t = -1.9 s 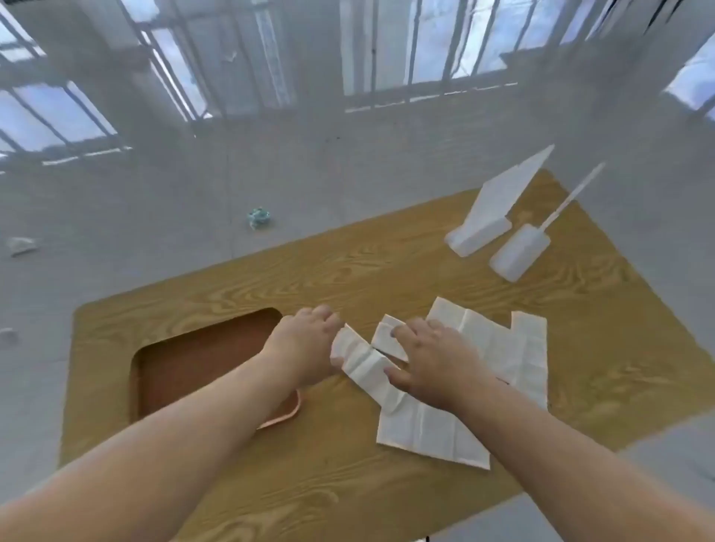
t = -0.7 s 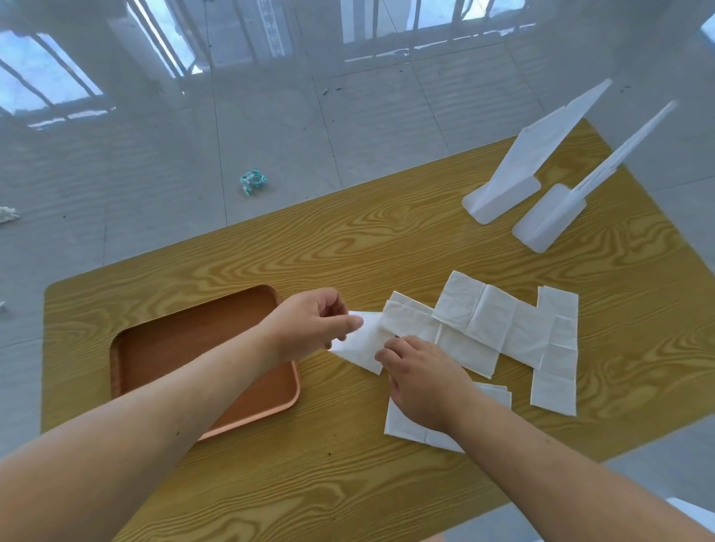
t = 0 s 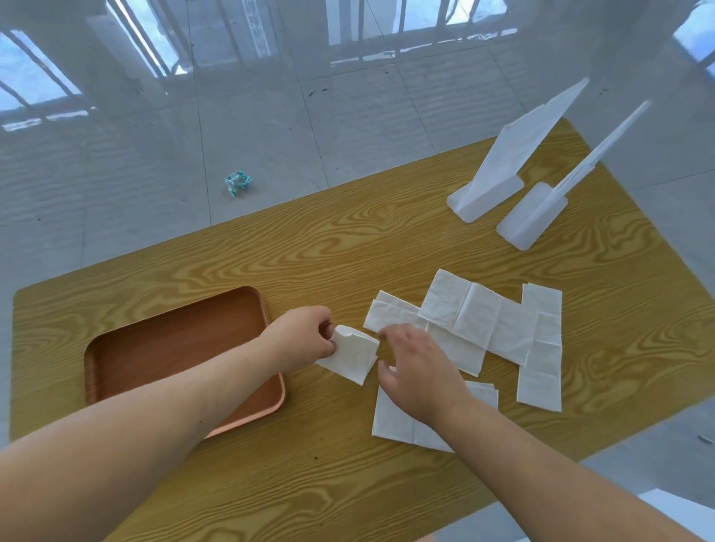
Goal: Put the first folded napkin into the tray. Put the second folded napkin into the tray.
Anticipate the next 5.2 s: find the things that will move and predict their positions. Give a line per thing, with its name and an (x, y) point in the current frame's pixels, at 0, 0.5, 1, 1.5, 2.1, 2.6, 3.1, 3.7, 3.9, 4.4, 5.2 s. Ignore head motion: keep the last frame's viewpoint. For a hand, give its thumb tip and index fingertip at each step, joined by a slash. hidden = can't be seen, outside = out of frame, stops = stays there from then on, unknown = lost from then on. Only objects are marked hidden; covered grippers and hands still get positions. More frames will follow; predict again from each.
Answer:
white paper napkin: (350, 353) (296, 316) (225, 358) (228, 367) (188, 368) stops
white paper napkin: (427, 425) (427, 425) (427, 425) (427, 425) (427, 425) (378, 371) (355, 372) (349, 369) (354, 372) (362, 375) (382, 378)
left hand: (330, 347)/(325, 340) (259, 331)/(260, 311) (164, 368)/(156, 374) (167, 375)/(143, 396) (276, 352)/(272, 335) (344, 378)/(332, 353) (324, 365)/(307, 358) (312, 346)/(299, 345) (341, 342)/(326, 343) (346, 367)/(325, 356) (371, 387)/(360, 370)
right hand: (378, 359)/(377, 333) (289, 322)/(290, 316) (204, 359)/(206, 363) (208, 360)/(217, 370) (392, 365)/(401, 343) (367, 396)/(361, 365) (384, 407)/(370, 374) (390, 408)/(378, 377) (387, 409)/(377, 377) (390, 420)/(377, 394) (398, 402)/(382, 379)

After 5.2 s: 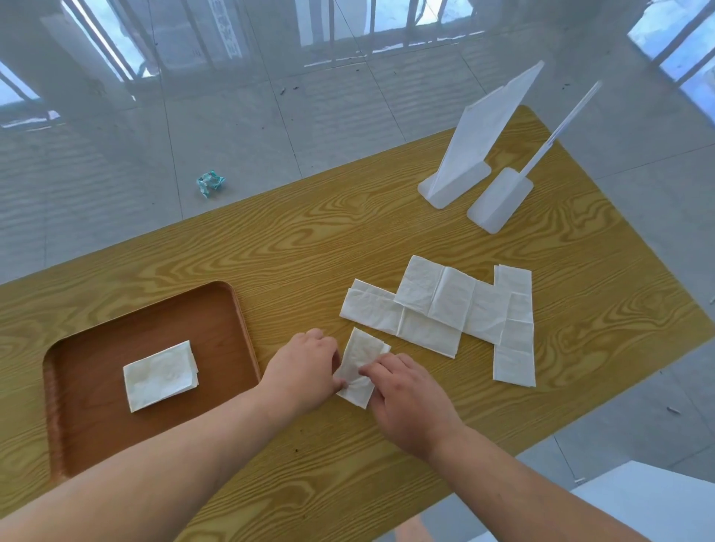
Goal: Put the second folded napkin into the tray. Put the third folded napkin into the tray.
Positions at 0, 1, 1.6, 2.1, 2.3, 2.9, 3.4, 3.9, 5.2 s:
white paper napkin: (360, 364) (151, 371) (144, 378) (155, 373) (155, 373) (155, 373) (155, 373) (155, 373) hidden
white paper napkin: (400, 318) (400, 318) (400, 318) (404, 321) (352, 345) (341, 352) (350, 344) (323, 338) (171, 372)
left hand: (350, 375)/(337, 359) (145, 373)/(136, 387) (129, 377)/(104, 397) (279, 347)/(266, 347) (311, 354)/(304, 325) (315, 356)/(299, 329) (337, 360)/(333, 355) (322, 342)/(320, 329) (127, 365)/(111, 387)
right hand: (376, 387)/(360, 366) (186, 363)/(198, 379) (182, 363)/(203, 374) (361, 351)/(367, 318) (326, 383)/(312, 345) (372, 379)/(357, 345) (360, 336)/(346, 359) (322, 342)/(308, 345) (168, 366)/(191, 375)

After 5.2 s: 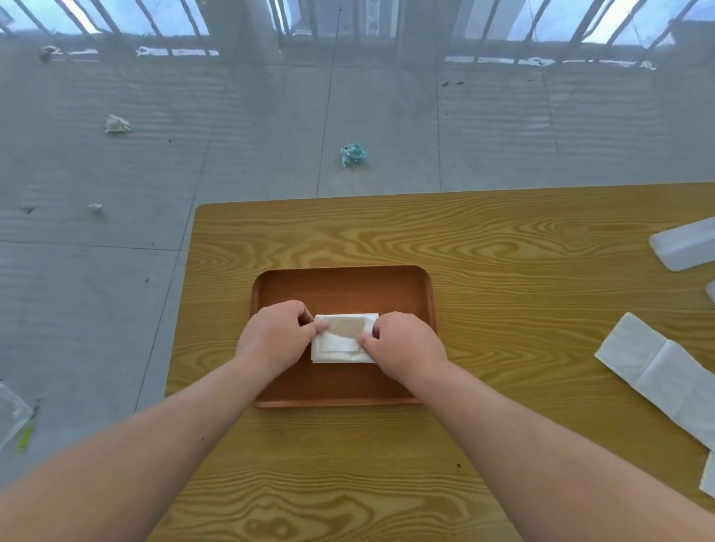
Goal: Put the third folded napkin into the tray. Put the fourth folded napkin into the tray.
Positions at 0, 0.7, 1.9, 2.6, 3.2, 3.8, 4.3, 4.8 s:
white paper napkin: (344, 334) (324, 330) stops
white paper napkin: (665, 375) (664, 372) (557, 369) (572, 365) (538, 367) (560, 383) (572, 395) (571, 400)
left hand: (325, 316)/(307, 331) (477, 350)/(463, 337) (511, 377)/(507, 349) (547, 379)/(524, 360) (510, 357)/(488, 339) (572, 350)/(540, 363) (600, 371)/(549, 378) (539, 394)/(543, 390)
right hand: (362, 332)/(385, 350) (599, 381)/(632, 359) (586, 407)/(579, 373) (600, 390)/(605, 396) (555, 424)/(533, 386) (599, 422)/(585, 408) (588, 427)/(572, 404) (593, 414)/(606, 380)

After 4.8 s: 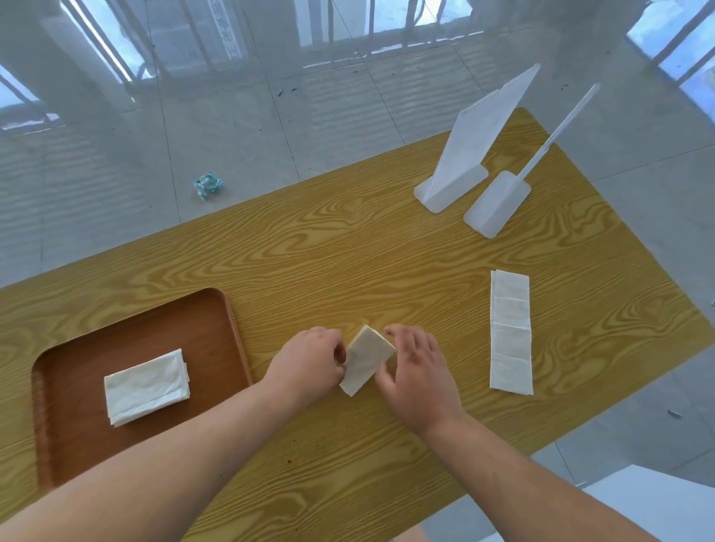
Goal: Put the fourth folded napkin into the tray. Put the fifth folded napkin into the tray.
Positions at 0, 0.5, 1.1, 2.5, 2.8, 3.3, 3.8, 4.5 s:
white paper napkin: (364, 359) (252, 367) (146, 386) stops
white paper napkin: (512, 331) (512, 331) (512, 331) (489, 322) (371, 335) (334, 355) (342, 350) (318, 340)
left hand: (342, 364)/(340, 360) (228, 370)/(228, 362) (121, 390)/(113, 406) (413, 370)/(415, 317) (362, 352)/(360, 310) (328, 356)/(310, 322) (344, 352)/(334, 328) (297, 325)/(294, 322)
right hand: (381, 364)/(388, 329) (265, 363)/(266, 361) (170, 373)/(183, 383) (448, 355)/(472, 319) (378, 383)/(358, 347) (376, 368)/(353, 342) (377, 357)/(381, 335) (313, 323)/(326, 284)

